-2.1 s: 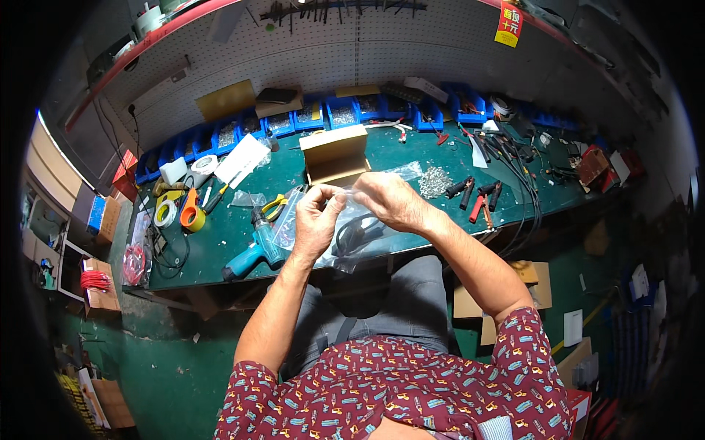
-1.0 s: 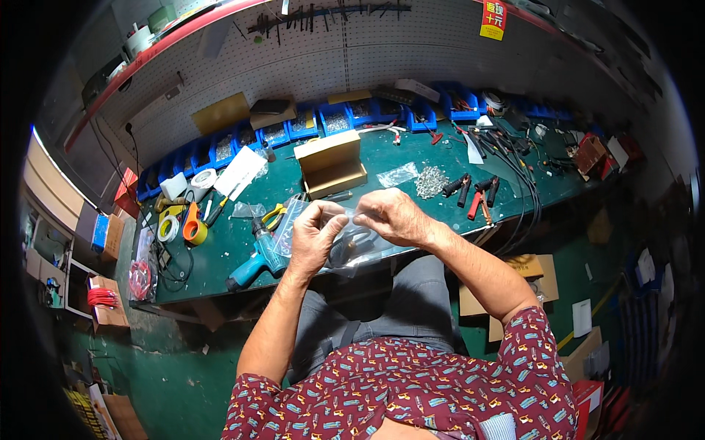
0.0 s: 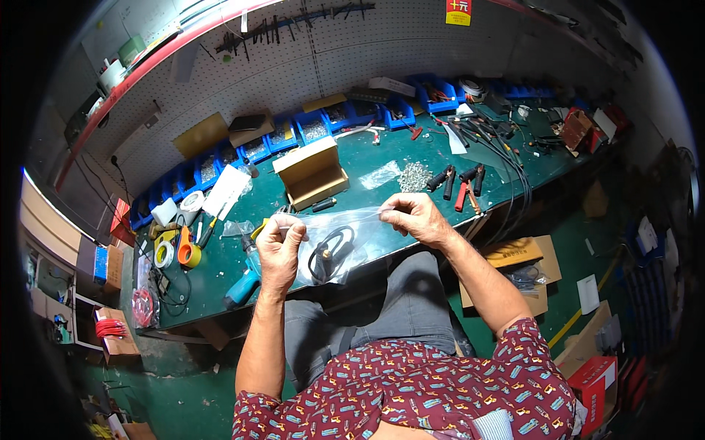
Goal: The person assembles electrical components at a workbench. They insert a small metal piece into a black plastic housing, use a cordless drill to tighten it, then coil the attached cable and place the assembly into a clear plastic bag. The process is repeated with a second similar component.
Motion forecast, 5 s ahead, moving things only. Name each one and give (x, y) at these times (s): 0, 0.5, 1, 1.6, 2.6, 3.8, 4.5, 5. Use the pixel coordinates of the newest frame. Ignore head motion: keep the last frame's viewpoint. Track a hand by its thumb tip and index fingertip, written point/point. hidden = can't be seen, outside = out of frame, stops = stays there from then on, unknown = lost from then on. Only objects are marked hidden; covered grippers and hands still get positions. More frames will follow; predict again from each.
clear plastic bag with coiled black cable: (334, 247) (335, 245) (341, 244) (338, 248) (346, 251) (521, 267) (498, 274) (498, 274)
left hand: (302, 225)/(300, 227) (302, 220)/(299, 221) (306, 221)/(305, 222) (312, 222)/(310, 224) (330, 225)/(326, 223) (372, 267)/(376, 261) (314, 278)/(306, 264) (333, 288)/(319, 266)
right hand: (383, 217)/(380, 215) (377, 209)/(377, 212) (376, 213)/(372, 213) (366, 220)/(362, 220) (352, 222)/(354, 226) (541, 251)/(542, 247) (381, 249)/(380, 244) (494, 181)/(498, 174)

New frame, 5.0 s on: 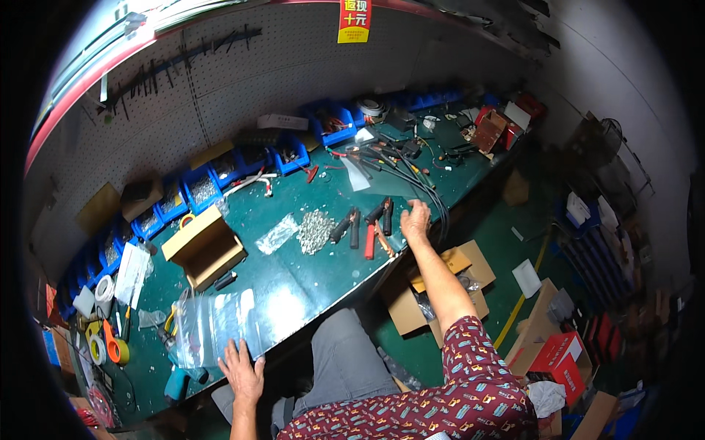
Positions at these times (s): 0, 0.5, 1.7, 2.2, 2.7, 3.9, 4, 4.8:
black cable with clamp: hidden (421, 181) (309, 345) (268, 370) (303, 368) (279, 393) (280, 394) (286, 391)
black plastic connector housing: hidden hidden hidden hidden (418, 274) (241, 298) (242, 299) (261, 304)
small brass connector: hidden hidden hidden hidden hidden (219, 291) (219, 292) (233, 299)
left hand: (260, 363)/(240, 343) (248, 364)/(232, 346) (266, 317)/(300, 308) (164, 355)/(176, 347) (232, 319)/(227, 335) (226, 296)/(233, 293) (228, 297)/(234, 294) (218, 290)/(233, 289)
right hand: (404, 211)/(408, 202) (414, 187)/(415, 180) (344, 356)/(313, 340) (424, 328)/(426, 326) (414, 286)/(403, 278) (276, 314)/(268, 304) (276, 314)/(268, 304) (274, 308)/(276, 307)

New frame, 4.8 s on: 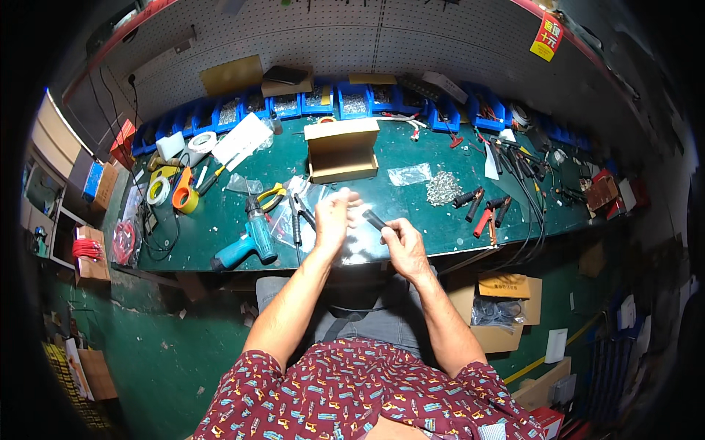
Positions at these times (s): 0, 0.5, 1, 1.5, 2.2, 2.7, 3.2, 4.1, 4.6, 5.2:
black cable with clamp: (347, 309) (350, 312) (357, 312) (347, 308) (337, 310) (338, 309) (338, 308) (342, 308) (318, 305) (314, 303)
black plastic connector housing: (376, 221) (378, 230) (376, 246) hidden hidden hidden hidden hidden hidden hidden
small brass connector: (352, 205) hidden hidden hidden (352, 250) (352, 251) (357, 255) (387, 204) (407, 208) (414, 219)
left hand: (346, 189)/(355, 196) (363, 211)/(365, 217) (360, 207)/(363, 220) (346, 217)/(347, 206) (354, 256)/(354, 241) (354, 257)/(354, 243) (352, 255)/(354, 247) (379, 236)/(384, 223) (390, 239)/(401, 249) (401, 252)/(408, 254)
right hand: (387, 230)/(386, 231) (391, 242)/(391, 237) (372, 226)/(368, 241) (383, 239)/(379, 234) (370, 258)/(366, 252) (370, 259)/(366, 253) (369, 262)/(364, 256) (382, 222)/(383, 191) (415, 199)/(400, 194) (427, 194)/(408, 216)

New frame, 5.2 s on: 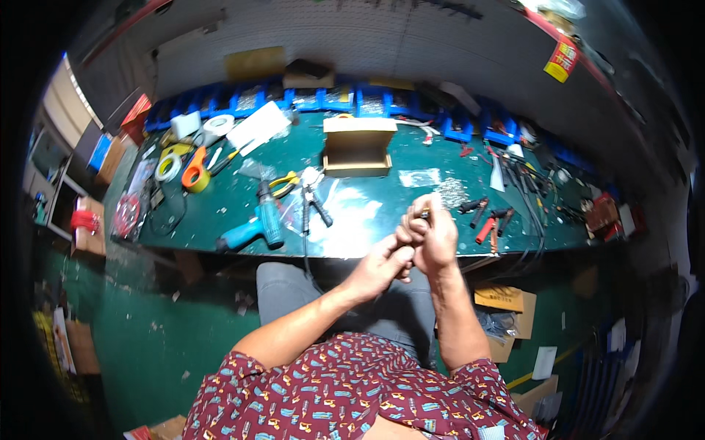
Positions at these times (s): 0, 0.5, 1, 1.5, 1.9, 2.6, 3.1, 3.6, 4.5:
black cable with clamp: (319, 289) (342, 293) (345, 294) (307, 276) (306, 275) (309, 279) (306, 278) (302, 269) (341, 286)
teal cordless drill: (262, 224) (265, 222) (255, 221) (331, 296) (332, 297) (360, 288) (330, 270) (349, 285) (270, 265)
black plastic connector housing: hidden (375, 295) (377, 296) hidden hidden hidden hidden hidden (365, 283)
small brass connector: (425, 214) (445, 220) (440, 217) (433, 217) (429, 219) hidden hidden hidden hidden
left hand: (409, 246)/(414, 249) (254, 239)/(254, 210) (258, 233)/(245, 202) (352, 310)/(357, 301) (352, 313)/(354, 300) (364, 299)/(365, 281) (360, 292)/(366, 281) (345, 296)/(349, 271) (286, 286)/(305, 282)
right hand: (439, 192)/(420, 212) (451, 201)/(444, 217) (444, 200)/(435, 216) (440, 196)/(427, 214) (438, 198)/(423, 218) (448, 196)/(438, 214) (444, 199)/(423, 196) (436, 202)/(432, 223) (505, 166)/(478, 177)

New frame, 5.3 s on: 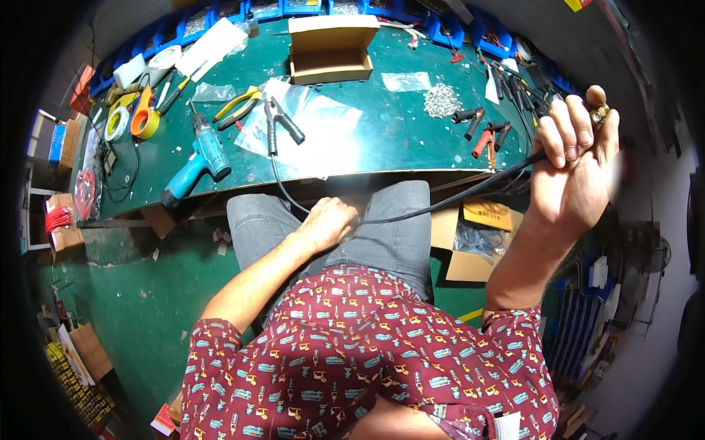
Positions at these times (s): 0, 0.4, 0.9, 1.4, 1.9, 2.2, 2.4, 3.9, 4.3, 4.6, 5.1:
black cable with clamp: (380, 221) (417, 231) (446, 207) (450, 204) (357, 211) (349, 206) (340, 209) (299, 182) (296, 189) (295, 189) (289, 180)
black plastic connector housing: (352, 221) (387, 226) (404, 213) (405, 210) (420, 202) (445, 192) (445, 190) hidden hidden hidden (274, 176)
small brass connector: (598, 114) (607, 148) (614, 185) (614, 190) (550, 180) (471, 186) (464, 185) (321, 186) (318, 189) hidden hidden
left hand: (349, 230)/(355, 216) (386, 235)/(388, 226) (418, 233)/(412, 213) (416, 227)/(407, 197) (427, 223)/(424, 198) (448, 214)/(449, 185) (447, 209)/(448, 184) (322, 193)/(333, 198) (319, 195)/(333, 191) (316, 193)/(329, 194) (278, 177)/(288, 177)
right hand: (615, 115)/(594, 89) (668, 207)/(665, 198) (627, 202)/(620, 162) (629, 205)/(621, 174) (558, 181)/(559, 168) (484, 184)/(475, 173) (476, 180)/(466, 174) (309, 200)/(316, 187) (305, 197)/(311, 195) (308, 196)/(314, 196) (303, 148)/(307, 131)

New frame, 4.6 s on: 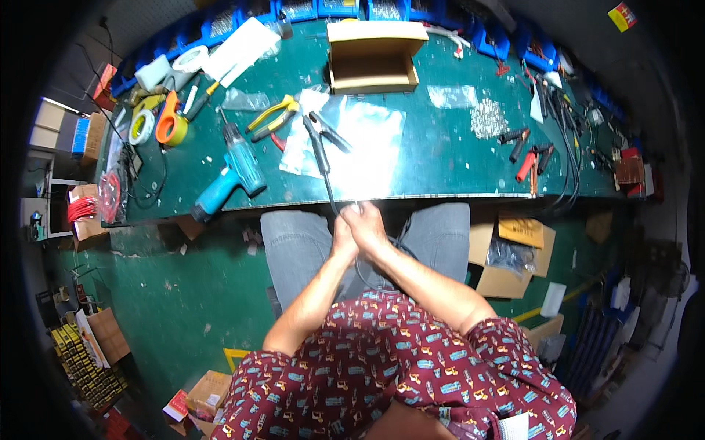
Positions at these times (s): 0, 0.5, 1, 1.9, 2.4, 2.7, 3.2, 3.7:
black cable with clamp: (333, 203) (327, 198) (354, 129) (460, 166) (488, 143) (465, 207) (452, 172) (459, 168)
left hand: (354, 209)/(367, 210) (316, 195)/(326, 194) (346, 174)/(344, 148) (411, 162)/(411, 130) (412, 190)/(419, 155) (428, 195)/(431, 168) (414, 198)/(417, 173) (422, 191)/(417, 171)
right hand: (346, 212)/(351, 211) (343, 165)/(347, 146) (368, 138)/(380, 108) (510, 172)/(503, 125) (567, 170)/(556, 137) (474, 229)/(523, 147) (493, 159)/(486, 124) (524, 166)/(510, 124)

